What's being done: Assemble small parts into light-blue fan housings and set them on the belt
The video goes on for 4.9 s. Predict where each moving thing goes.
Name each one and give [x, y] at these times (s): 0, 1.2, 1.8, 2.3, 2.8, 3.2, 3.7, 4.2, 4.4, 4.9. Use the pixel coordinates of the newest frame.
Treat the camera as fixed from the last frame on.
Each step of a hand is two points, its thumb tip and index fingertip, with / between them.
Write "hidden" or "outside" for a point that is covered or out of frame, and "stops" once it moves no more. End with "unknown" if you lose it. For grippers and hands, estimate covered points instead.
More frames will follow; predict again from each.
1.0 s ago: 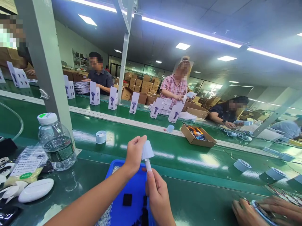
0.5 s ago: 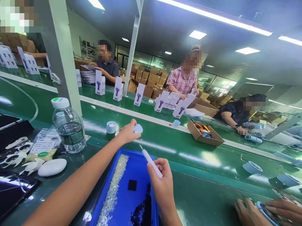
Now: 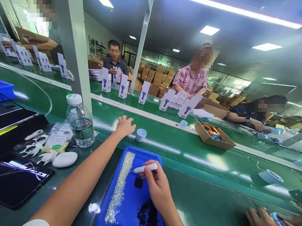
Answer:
white pen-shaped screwdriver: [145, 168] [148, 192] [154, 181] [168, 159] [166, 157] [165, 158] [163, 159] [146, 176] [141, 179] [140, 177]
light-blue fan housing: hidden [134, 125] [139, 126] [154, 135] [162, 139] [172, 142] [165, 134] [145, 135] [144, 138] [144, 138]
left hand: [136, 125]/[133, 121] [136, 121]/[132, 120] [145, 119]/[140, 120] [156, 128]/[152, 130] [163, 132]/[157, 133] [165, 129]/[156, 138] [168, 133]/[159, 130] [148, 138]/[147, 130] [142, 129]/[139, 124] [126, 130]/[121, 125]
right hand: [148, 167]/[144, 167] [143, 177]/[148, 193] [148, 172]/[151, 182] [169, 160]/[167, 156] [168, 158]/[164, 154] unknown

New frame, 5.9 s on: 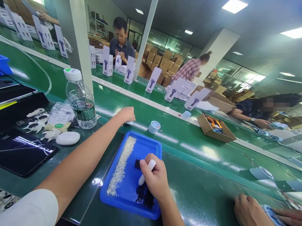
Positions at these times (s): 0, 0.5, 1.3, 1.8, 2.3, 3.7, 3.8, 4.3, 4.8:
white pen-shaped screwdriver: [147, 172] [141, 165] [150, 172] [145, 171] [149, 162] [169, 146] [170, 146] [161, 145] hidden
light-blue fan housing: [129, 121] [132, 119] [134, 116] [135, 116] [148, 105] hidden hidden hidden hidden
left hand: [133, 121]/[133, 117] [137, 116]/[134, 116] [138, 113]/[136, 113] [139, 113]/[136, 113] [146, 106]/[142, 107] [166, 115]/[156, 115] [169, 117]/[158, 117] [168, 114]/[157, 122] [178, 131]/[168, 125]
right hand: [142, 160]/[149, 172] [139, 158]/[141, 165] [146, 159]/[151, 173] [162, 147]/[165, 151] [155, 148]/[158, 160] [171, 147]/[168, 141] [173, 147]/[168, 142] [162, 147]/[152, 148] unknown

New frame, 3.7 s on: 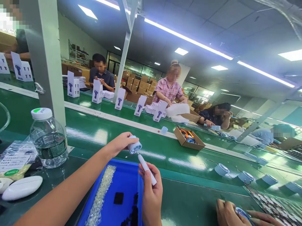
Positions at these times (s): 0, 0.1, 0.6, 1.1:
white pen-shaped screwdriver: [147, 169] [148, 170] [139, 170] hidden
light-blue fan housing: [134, 146] [137, 148] [140, 152] [147, 151]
left hand: [141, 139]/[133, 140] [143, 141]/[135, 142] [142, 138]/[134, 147] [152, 153]/[144, 149]
right hand: [148, 171]/[146, 165] [150, 171]/[147, 165] [139, 173]/[132, 176] unknown

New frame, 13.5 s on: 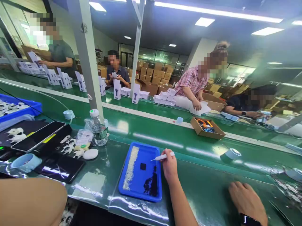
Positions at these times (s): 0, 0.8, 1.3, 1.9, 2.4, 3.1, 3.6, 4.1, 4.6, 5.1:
white pen-shaped screwdriver: [163, 157] [159, 157] [161, 153] [165, 149] [164, 150] [162, 151] [162, 152] [154, 159] [150, 163] [149, 164]
light-blue fan housing: [105, 124] [105, 124] [105, 124] [111, 123] [116, 124] [120, 126] [122, 128] [124, 129] stops
right hand: [164, 148]/[162, 146] [159, 150]/[159, 154] [166, 146]/[162, 150] [173, 146]/[167, 148] [172, 146]/[167, 148] [169, 147]/[166, 149] [169, 148]/[166, 150] [157, 152]/[155, 157] [148, 157]/[149, 163] [144, 159]/[146, 164]

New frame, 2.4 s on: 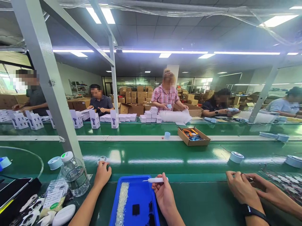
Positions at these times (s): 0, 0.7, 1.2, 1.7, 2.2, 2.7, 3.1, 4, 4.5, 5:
white pen-shaped screwdriver: [157, 180] [157, 182] [157, 183] [147, 197] [143, 206] [141, 207] [140, 209] [134, 225] outside outside
light-blue fan housing: [102, 161] [107, 162] [109, 164] [112, 165] [111, 166] [108, 169] [100, 197] [106, 210] outside [113, 206]
left hand: [108, 166]/[109, 165] [107, 168]/[110, 165] [110, 166]/[110, 166] [112, 167]/[112, 167] [112, 166]/[112, 167] [108, 167]/[106, 170] [95, 192]/[97, 191] [106, 206]/[108, 205] [88, 210]/[90, 221] [107, 204]/[107, 202]
right hand: [163, 173]/[160, 177] [162, 175]/[160, 178] [162, 175]/[161, 179] [148, 187]/[148, 194] [140, 198]/[142, 206] [135, 202]/[139, 209] [141, 208]/[141, 202] [135, 224]/[135, 221] outside outside

